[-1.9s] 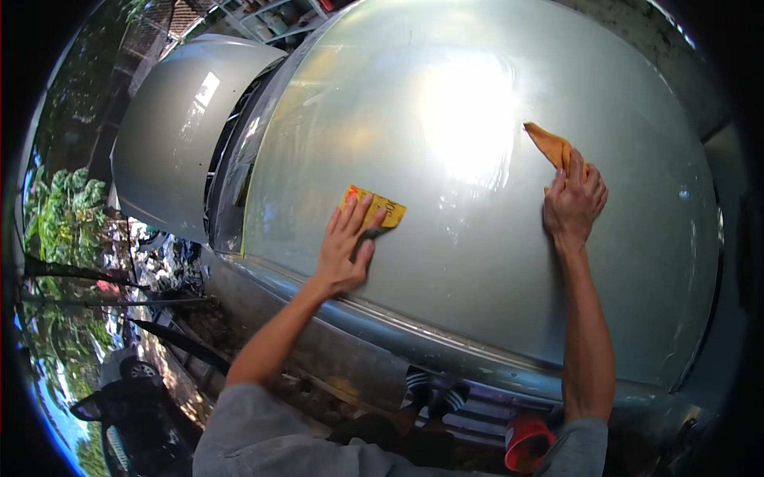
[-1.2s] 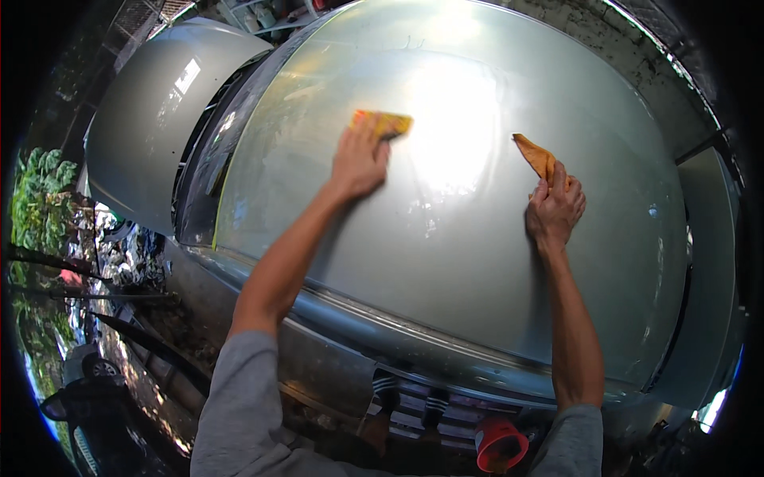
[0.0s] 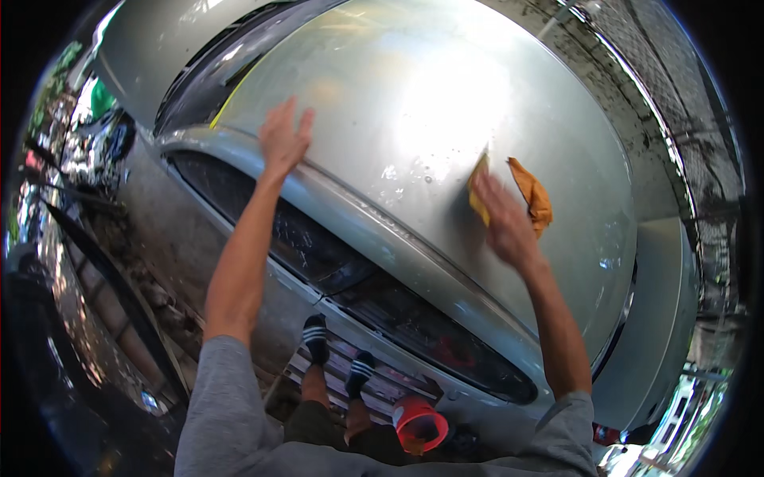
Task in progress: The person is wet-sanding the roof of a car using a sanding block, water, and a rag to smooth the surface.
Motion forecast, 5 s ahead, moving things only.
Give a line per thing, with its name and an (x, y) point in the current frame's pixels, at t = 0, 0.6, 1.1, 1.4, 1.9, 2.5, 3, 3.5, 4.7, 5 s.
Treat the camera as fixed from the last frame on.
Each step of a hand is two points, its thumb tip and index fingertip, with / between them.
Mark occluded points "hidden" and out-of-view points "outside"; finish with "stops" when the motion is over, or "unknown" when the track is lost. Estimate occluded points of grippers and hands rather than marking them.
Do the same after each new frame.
yellow sandpaper sheet: (480, 191) (351, 154) (427, 209) (408, 204) (459, 106) (381, 119) (303, 99) (290, 103) (317, 113) (341, 67)
left hand: (318, 111)/(301, 97) (272, 138)/(264, 122) (267, 135)/(263, 114) (268, 136)/(264, 115) (271, 138)/(267, 117) (265, 142)/(266, 120) (272, 138)/(262, 115) (273, 134)/(243, 118) (266, 139)/(248, 119) (254, 133)/(248, 112)
right hand: (495, 213)/(481, 180) (371, 186)/(354, 170) (423, 235)/(407, 214) (419, 234)/(403, 211) (451, 127)/(451, 103) (369, 134)/(365, 107) (308, 128)/(296, 110) (298, 137)/(285, 119) (304, 152)/(297, 127) (325, 93)/(328, 75)

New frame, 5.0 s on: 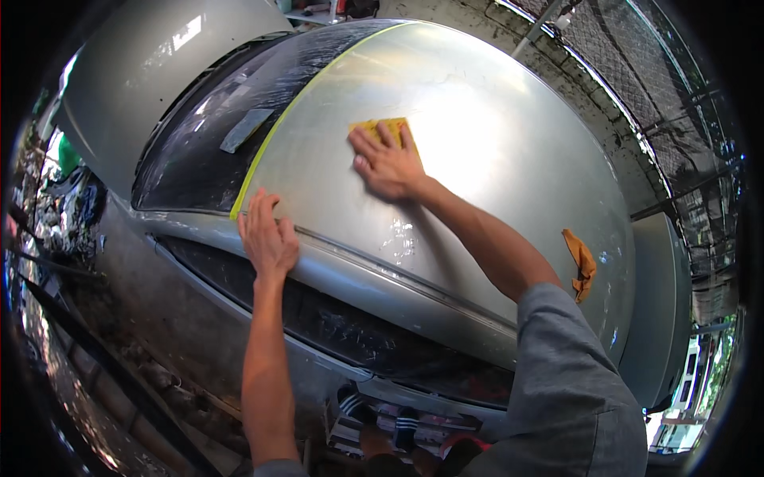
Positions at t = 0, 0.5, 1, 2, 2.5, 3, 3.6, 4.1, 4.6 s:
yellow sandpaper sheet: (381, 132) (416, 103) (359, 79) (373, 58) (367, 64) (346, 78) (327, 107) (321, 113) (403, 188)
left hand: (282, 220)/(267, 191) (242, 217)/(242, 191) (243, 228)/(246, 199) (247, 235)/(252, 206) (252, 229)/(256, 202) (249, 231)/(253, 203) (250, 227)/(255, 199) (250, 225)/(255, 197) (232, 207)/(236, 187)
right hand: (367, 167)/(362, 140) (404, 120)/(398, 102) (345, 91)/(348, 80) (348, 71)/(350, 61) (343, 77)/(348, 66) (334, 85)/(335, 72) (310, 124)/(309, 106) (299, 141)/(301, 120) (388, 221)/(385, 186)

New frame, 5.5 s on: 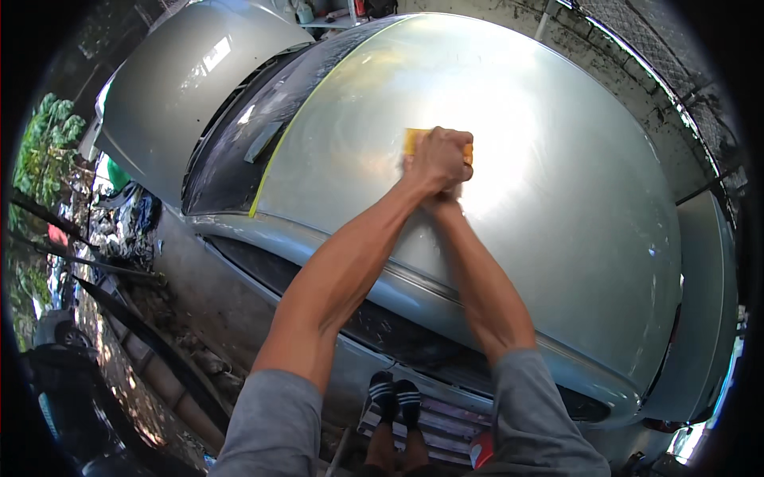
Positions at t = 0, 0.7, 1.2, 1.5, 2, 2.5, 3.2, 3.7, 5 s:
yellow sandpaper sheet: (419, 142) (311, 191) (299, 129) (285, 150) (266, 188) (266, 198) (260, 193) (263, 190) (358, 146)
orange rag: (466, 153) (230, 216) (239, 214) (238, 215) (228, 219) (231, 214) (228, 217) (232, 214) (223, 215)
left hand: (462, 162)/(463, 152) (236, 207)/(231, 207) (252, 202)/(241, 206) (246, 206)/(238, 207) (227, 210)/(220, 212) (231, 206)/(220, 207) (226, 208)/(216, 211) (253, 210)/(221, 209) (240, 215)/(211, 209)
right hand: (416, 162)/(421, 148) (315, 225)/(298, 208) (287, 146)/(291, 124) (281, 172)/(276, 155) (276, 212)/(260, 208) (282, 220)/(264, 215) (272, 212)/(258, 204) (271, 219)/(256, 207) (358, 180)/(353, 155)

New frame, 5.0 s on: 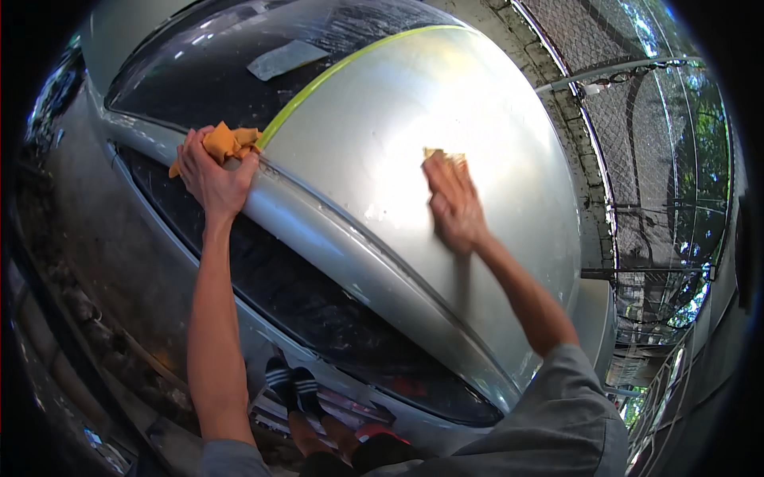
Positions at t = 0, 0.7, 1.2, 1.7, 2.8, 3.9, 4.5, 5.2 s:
yellow sandpaper sheet: (445, 161) (360, 93) (302, 140) (330, 148) (444, 235) (452, 115) (450, 57) (398, 52)
orange rag: (222, 143) (247, 145) (237, 149) (231, 147) (402, 171) (245, 157) (280, 166) (281, 169)
left hand: (248, 153)/(208, 126) (272, 163)/(232, 134) (264, 163)/(226, 136) (258, 159)/(218, 133) (404, 180)/(409, 159) (266, 159)/(237, 140) (303, 171)/(271, 146) (302, 175)/(272, 149)
right hand: (431, 195)/(427, 161) (337, 117)/(333, 90) (306, 182)/(285, 162) (325, 195)/(308, 163) (422, 267)/(428, 233) (433, 138)/(434, 114) (433, 64)/(430, 60) (390, 64)/(389, 51)

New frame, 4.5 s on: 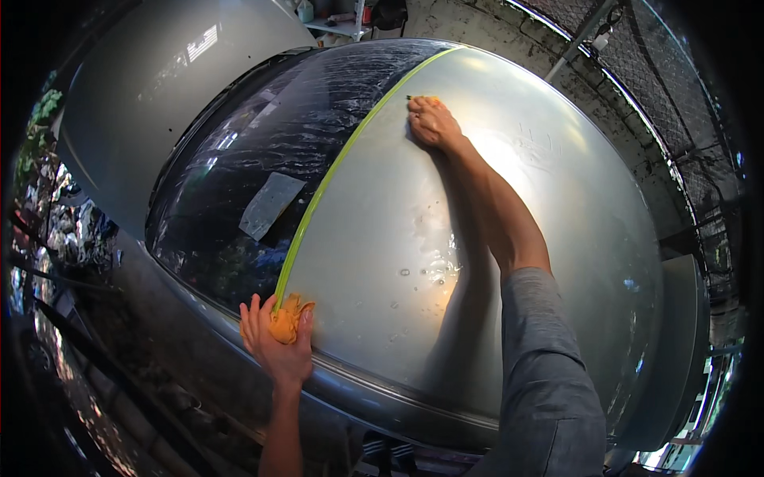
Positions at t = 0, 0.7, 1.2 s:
yellow sandpaper sheet: (425, 101) (365, 126) (309, 212)
right hand: (411, 119)/(407, 114) (363, 146)/(356, 128) (324, 230)/(305, 211)

